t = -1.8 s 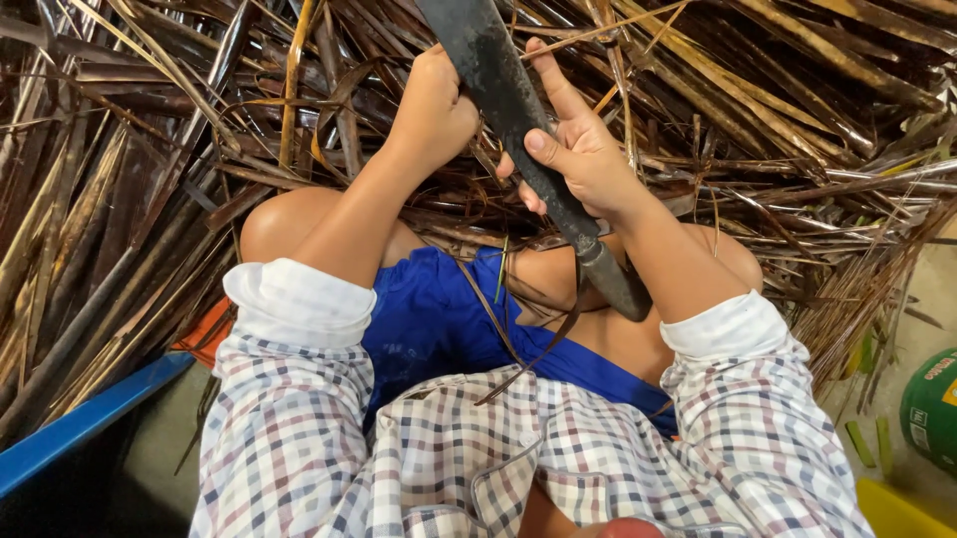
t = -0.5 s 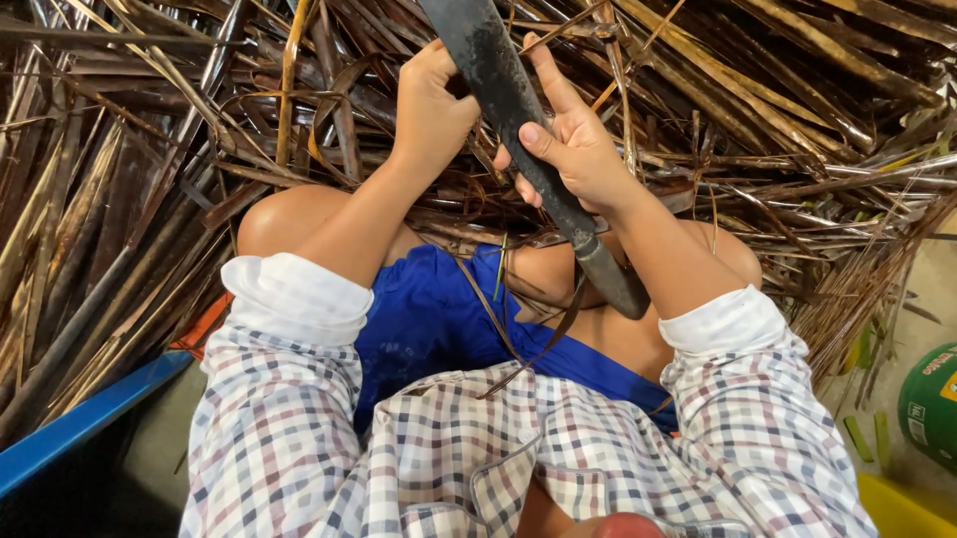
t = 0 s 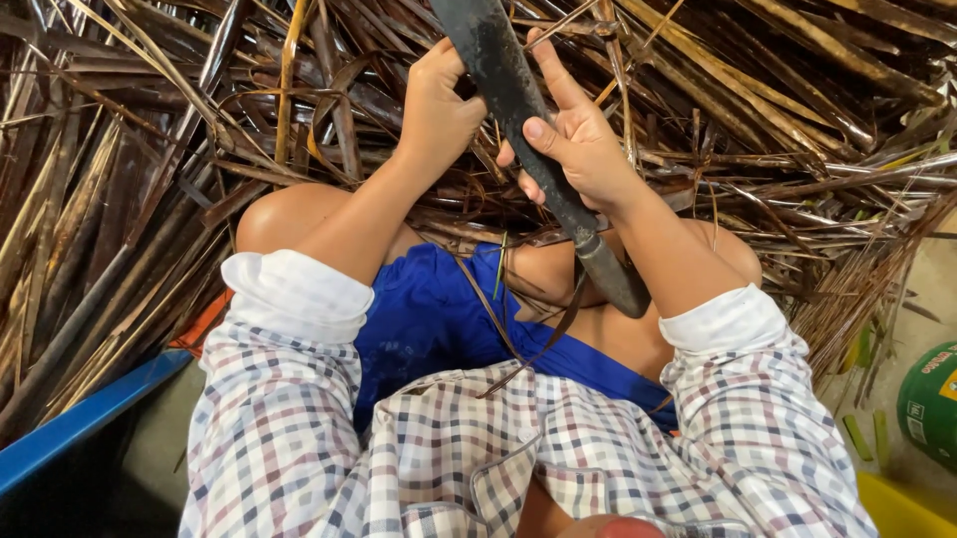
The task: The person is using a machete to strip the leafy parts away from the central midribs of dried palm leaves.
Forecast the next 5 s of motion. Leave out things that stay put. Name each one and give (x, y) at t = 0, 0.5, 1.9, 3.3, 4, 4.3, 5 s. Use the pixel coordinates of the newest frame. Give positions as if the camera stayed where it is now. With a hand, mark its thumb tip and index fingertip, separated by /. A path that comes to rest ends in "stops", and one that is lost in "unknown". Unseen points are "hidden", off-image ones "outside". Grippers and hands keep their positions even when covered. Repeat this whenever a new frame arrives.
machete: (531, 138) (526, 134) (638, 113) (688, 98) (729, 99) (739, 102) (740, 102)
thin palm leaf midrib: (550, 31) (551, 31) (542, 52) (496, 10) outside outside outside
left hand: (491, 81)/(508, 72) (497, 59)/(494, 74) (490, 76)/(490, 86) (369, 27)/(384, 30) outside outside outside
right hand: (525, 123)/(538, 36) (522, 132)/(533, 40) (643, 61)/outside (720, 23)/outside (783, 11)/outside (809, 8)/outside (806, 10)/outside

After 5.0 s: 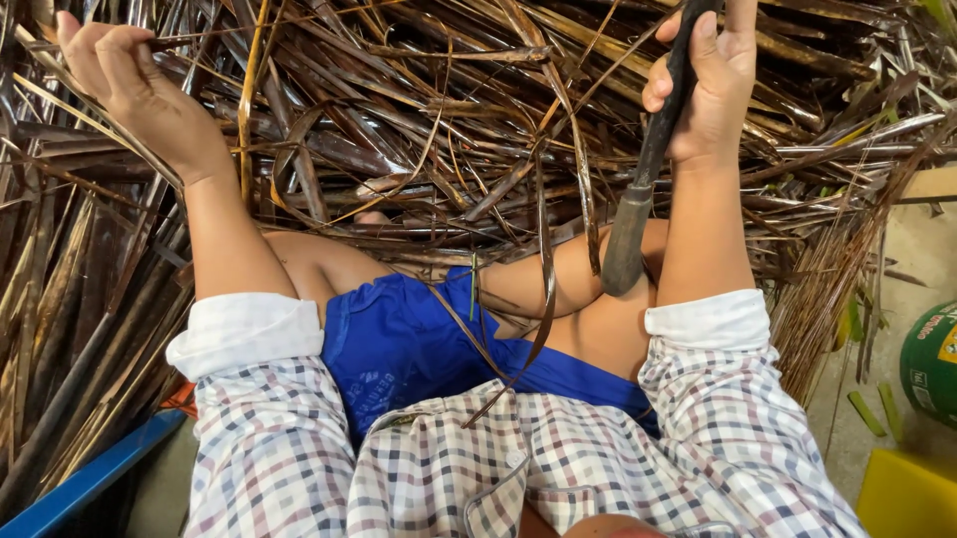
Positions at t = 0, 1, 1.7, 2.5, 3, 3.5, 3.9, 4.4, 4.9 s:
machete: (667, 105) (672, 103) (668, 104) (438, 147) (465, 137) (504, 130) (568, 121) (608, 114) (641, 110)
thin palm leaf midrib: (299, 16) (366, 32) (267, 27) (462, 79) (421, 114) (446, 85) (457, 71) (462, 77) (450, 95)
left hand: (132, 44)/(150, 41) (202, 100)/(216, 76) (231, 44)/(243, 59) (417, 117)/(429, 115) (427, 110)/(440, 130) (418, 110)/(434, 95) (404, 110)/(420, 94) (393, 119)/(413, 119) (374, 134)/(386, 149)
right hand: (707, 16)/outside (712, 16)/outside (722, 17)/outside (449, 167)/(455, 83) (465, 150)/(477, 63) (497, 123)/(518, 37) (563, 77)/outside (612, 52)/outside (667, 37)/outside

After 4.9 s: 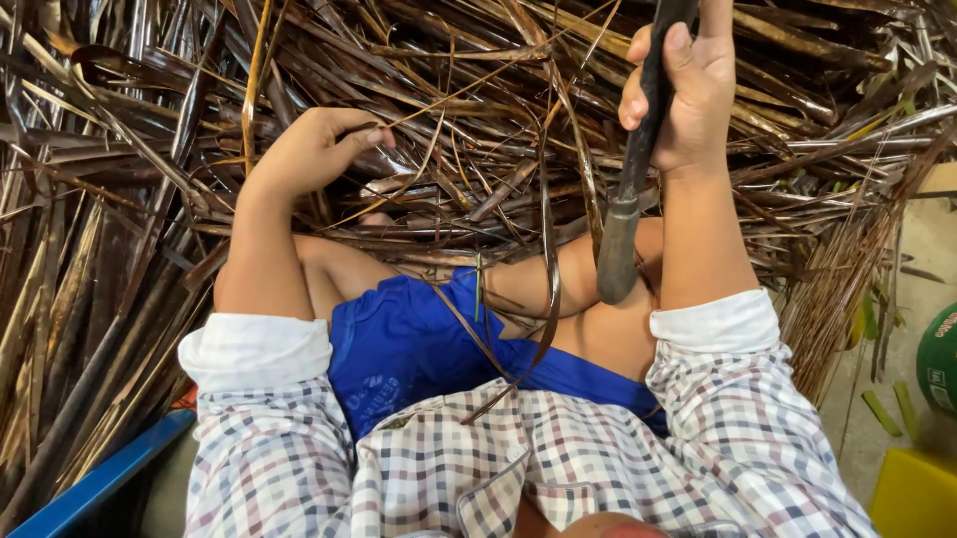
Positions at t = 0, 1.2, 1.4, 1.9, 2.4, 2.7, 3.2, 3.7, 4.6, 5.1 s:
machete: (650, 105) (677, 106) (685, 104) (691, 106) (695, 106) (696, 107) (693, 106) (687, 104) (635, 90) (469, 139)
thin palm leaf midrib: (456, 93) (459, 81) (451, 80) (425, 67) (419, 66) (410, 62) (384, 43) (352, 40) (331, 19) (432, 112)
left hand: (380, 133)/(392, 148) (364, 128)/(379, 134) (349, 125)/(365, 130) (301, 114)/(317, 124) (291, 110)/(309, 126) (274, 111)/(301, 124) (248, 85)/(264, 96) (211, 80)/(227, 93) (326, 53)/(311, 68) (443, 117)/(466, 124)
right hand: (678, 29)/outside (723, 19)/outside (735, 17)/(734, 7) (742, 18)/(744, 11) (746, 15)/(749, 9) (751, 14)/(752, 9) (747, 13)/(747, 10) (737, 8)/outside (655, 39)/(647, 21) (475, 156)/(470, 81)

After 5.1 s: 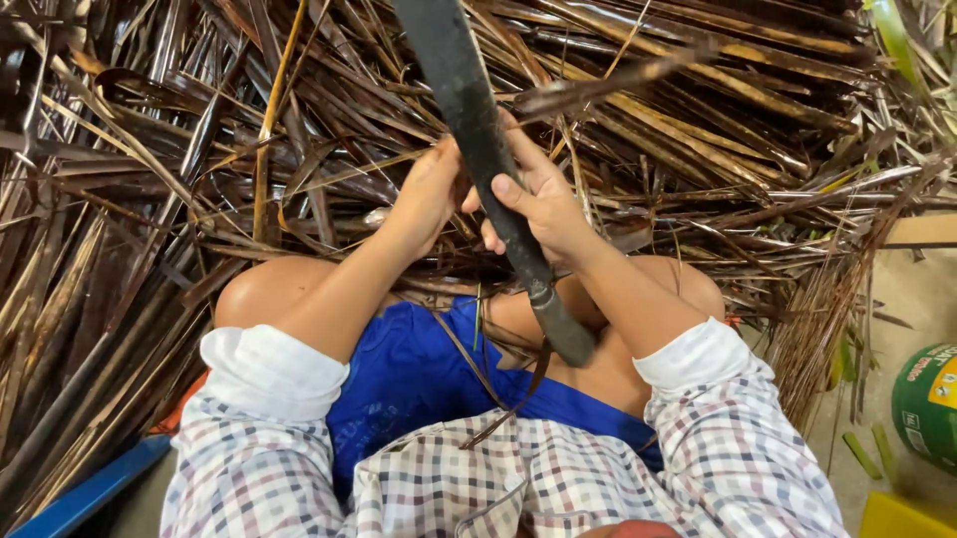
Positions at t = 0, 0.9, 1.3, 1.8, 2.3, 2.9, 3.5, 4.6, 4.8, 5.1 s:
machete: (486, 164) (471, 160) (512, 150) (578, 150) (454, 163) (599, 157) (472, 168) (487, 232) (492, 243) (492, 243)
thin palm leaf midrib: (449, 139) (414, 169) (449, 147) (433, 133) (403, 148) (422, 117) (402, 139) (461, 150) (462, 159) (531, 192)
left hand: (459, 144)/(480, 152) (443, 165)/(465, 167) (445, 154)/(465, 165) (432, 139)/(442, 141) (424, 150)/(443, 153) (411, 129)/(409, 122) (409, 145)/(409, 161) (406, 137)/(416, 122) (387, 148)/(400, 143) (456, 176)/(470, 174)
right hand: (491, 180)/(489, 112) (485, 189)/(485, 118) (518, 166)/(516, 114) (579, 121)/(609, 52) (474, 191)/(466, 130) (594, 95)/(589, 66) (488, 190)/(493, 108) (465, 222)/(496, 168) (491, 194)/(487, 184) (527, 194)/(513, 173)

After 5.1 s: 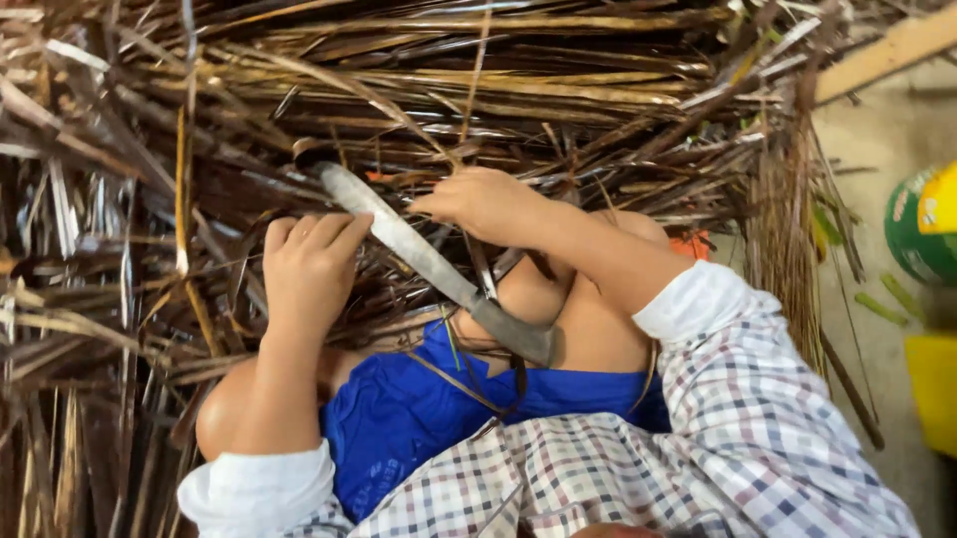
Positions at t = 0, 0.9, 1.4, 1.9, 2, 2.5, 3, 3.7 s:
thin palm leaf midrib: (434, 214) (808, 303) hidden hidden hidden hidden hidden hidden
golden-brown dried palm leaf: (366, 94) (366, 94) (398, 123) (305, 114) (320, 111) (321, 99) (332, 95) (264, 135)
left hand: (352, 232)/(365, 224) (346, 223)/(326, 244) (359, 216)/(352, 206) (417, 220)/(396, 176) (406, 225)/(382, 185) (307, 208)/(289, 173) (293, 199)/(303, 204) (228, 194)/(280, 195)
right hand: (430, 217)/(411, 204) (798, 351)/(809, 346) (539, 253)/(522, 204) (415, 246)/(403, 187) (391, 258)/(394, 193) (561, 122)/(549, 123) (385, 246)/(390, 234) (400, 263)/(403, 255)

